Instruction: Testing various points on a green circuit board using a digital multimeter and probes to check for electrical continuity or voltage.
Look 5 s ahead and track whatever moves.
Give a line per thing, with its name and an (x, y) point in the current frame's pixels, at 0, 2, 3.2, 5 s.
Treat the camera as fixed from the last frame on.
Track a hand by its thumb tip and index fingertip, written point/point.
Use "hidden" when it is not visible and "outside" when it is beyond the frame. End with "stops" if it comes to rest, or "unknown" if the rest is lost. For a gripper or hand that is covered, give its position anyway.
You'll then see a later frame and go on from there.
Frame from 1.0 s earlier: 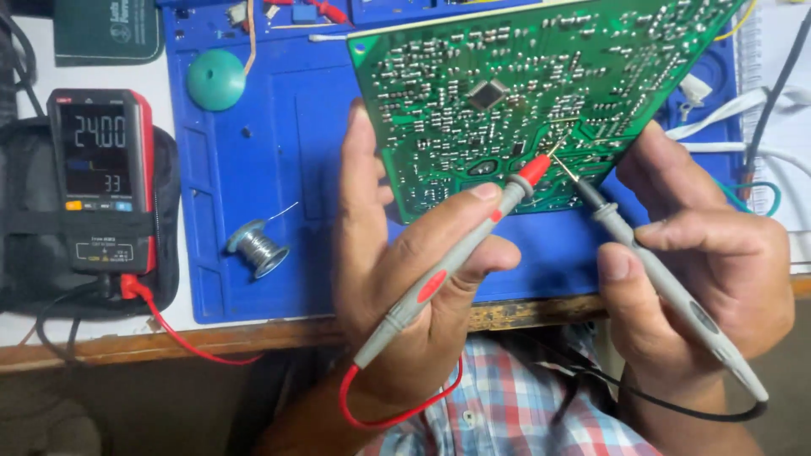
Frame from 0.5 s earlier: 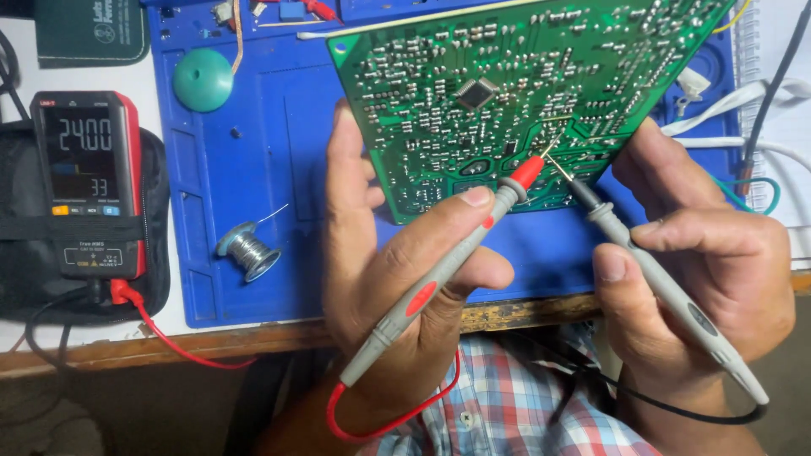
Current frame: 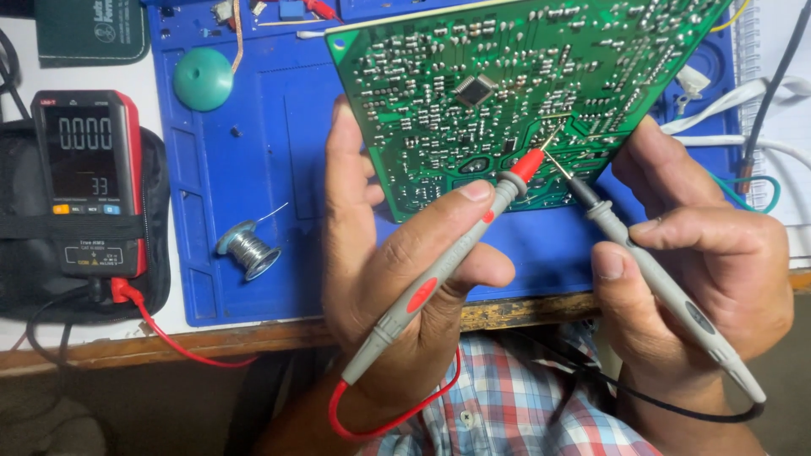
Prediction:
green circuit board: (511, 99) (485, 122) (521, 102) (487, 118)
red and grey multimeter probe: (446, 266) (489, 258) (451, 263) (476, 256)
left hand: (494, 259)/(491, 212) (480, 234)/(450, 207) (499, 261)/(489, 203) (453, 230)/(415, 175)
right hand: (611, 251)/(645, 231) (614, 281)/(605, 255) (617, 254)/(650, 234) (606, 224)/(615, 208)

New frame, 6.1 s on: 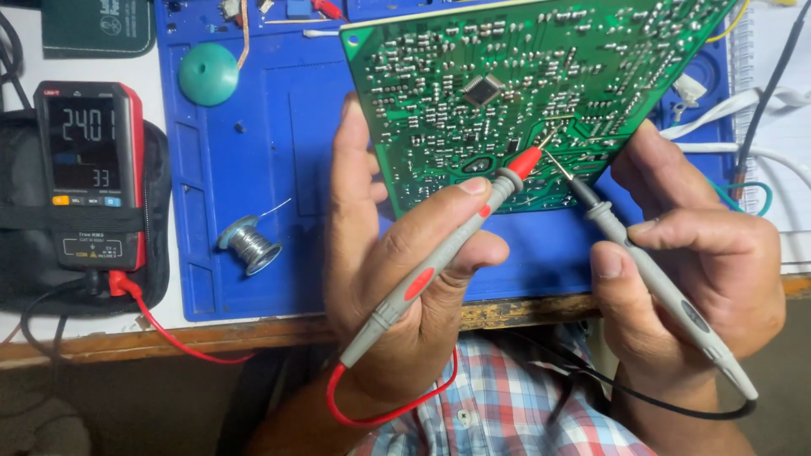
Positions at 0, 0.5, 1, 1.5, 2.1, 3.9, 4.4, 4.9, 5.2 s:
green circuit board: (517, 99) (520, 99) (521, 99) (519, 100) (516, 101) (523, 102) (428, 143) (475, 107) (519, 103)
red and grey multimeter probe: (444, 256) (443, 257) (443, 257) (443, 256) (439, 260) (450, 259) (484, 254) (493, 243) (439, 259)
left hand: (491, 250)/(481, 196) (491, 250)/(483, 200) (490, 250)/(480, 203) (489, 251)/(483, 201) (479, 265)/(485, 213) (502, 253)/(483, 197) (456, 223)/(425, 183) (475, 214)/(432, 177) (489, 261)/(476, 196)

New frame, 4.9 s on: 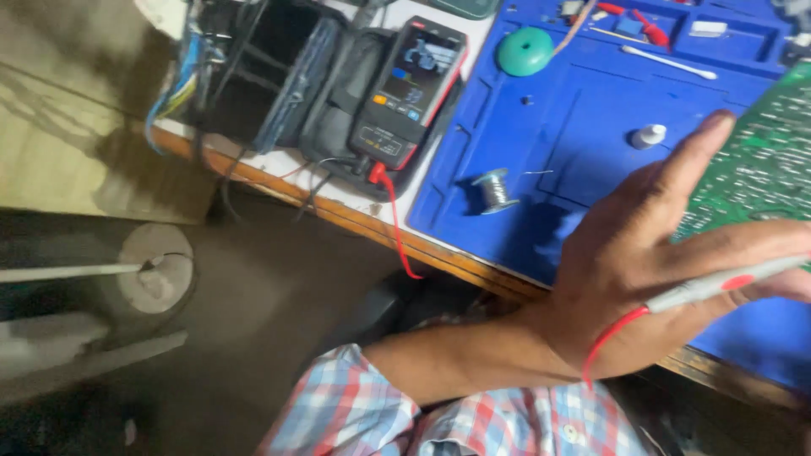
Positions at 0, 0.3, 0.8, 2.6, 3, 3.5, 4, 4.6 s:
green circuit board: (764, 165) outside outside (745, 192) outside outside outside outside
red and grey multimeter probe: (753, 276) (697, 267) (696, 267) (730, 280) (702, 278) (701, 264) stops
left hand: (732, 249)/(734, 201) (752, 286)/(759, 233) (748, 275)/(755, 252) (702, 229)/(697, 163) (731, 267)/(731, 176) (754, 280)/(756, 238) (757, 279)/(759, 242) (761, 280)/(756, 246)
right hand: (790, 325)/(807, 312) outside outside (780, 345)/(789, 341) outside outside outside outside

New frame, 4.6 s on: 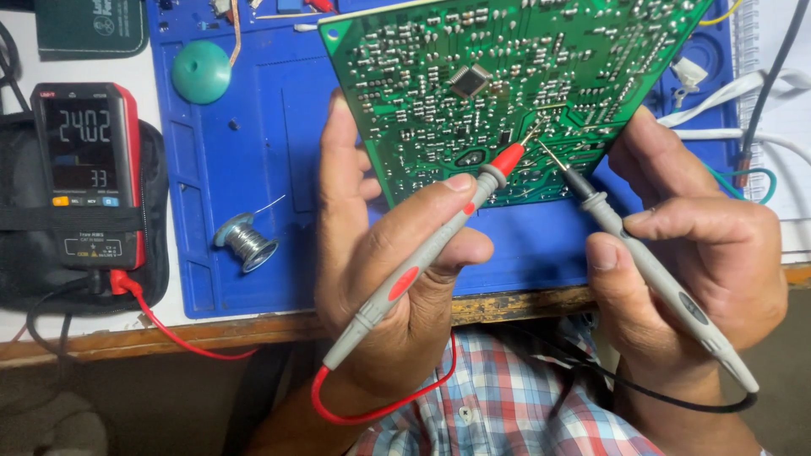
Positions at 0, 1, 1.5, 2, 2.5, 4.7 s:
green circuit board: (502, 90) (502, 90) (500, 90) (501, 91) (501, 91) (457, 114)
red and grey multimeter probe: (426, 256) (425, 256) (424, 255) (425, 255) (425, 255) (485, 229)
left hand: (473, 250)/(471, 202) (469, 247)/(465, 195) (473, 244)/(471, 199) (476, 238)/(473, 198) (475, 237)/(472, 196) (478, 177)/(447, 138)
right hand: (603, 242)/(636, 222) (604, 243)/(637, 223) (604, 242)/(631, 222) (606, 241)/(638, 221) (606, 242)/(639, 221) (556, 233)/(563, 206)

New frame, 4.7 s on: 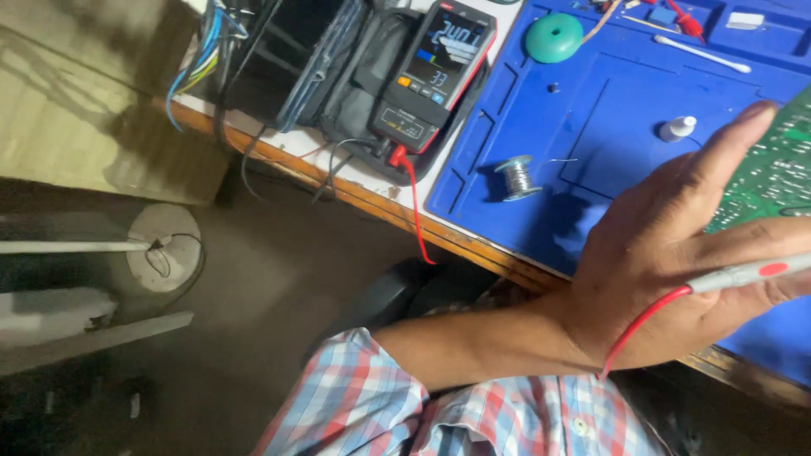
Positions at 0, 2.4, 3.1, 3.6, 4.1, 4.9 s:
green circuit board: (773, 171) (748, 184) (744, 195) outside outside outside
red and grey multimeter probe: (778, 269) (756, 281) (750, 290) (741, 269) (736, 270) (747, 275)
left hand: (800, 226)/(798, 184) (783, 249)/(759, 181) (768, 238)/(724, 143) (808, 287)/outside (804, 287)/(788, 250) outside/(802, 250)

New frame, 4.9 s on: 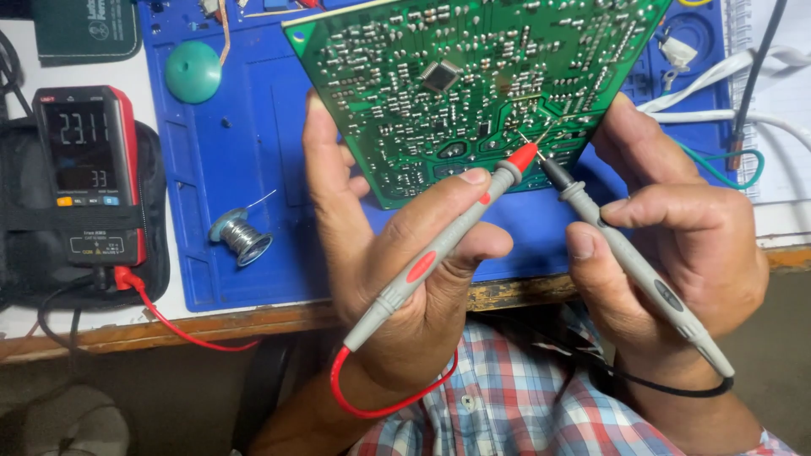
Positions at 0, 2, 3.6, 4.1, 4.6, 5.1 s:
green circuit board: (476, 86) (468, 68) (455, 98) (400, 162) (497, 80) (481, 93)
red and grey multimeter probe: (442, 246) (481, 222) (485, 236) (473, 262) (499, 234) (477, 236)
black and grey multimeter probe: (636, 265) hidden hidden hidden (643, 242) (640, 275)
left hand: (494, 241)/(483, 187) (455, 216)/(430, 172) (486, 220)/(397, 131) (456, 210)/(355, 138) (522, 227)/(446, 142) (526, 243)/(505, 181)
right hand: (581, 228)/(623, 209) (624, 203)/(599, 147) unknown

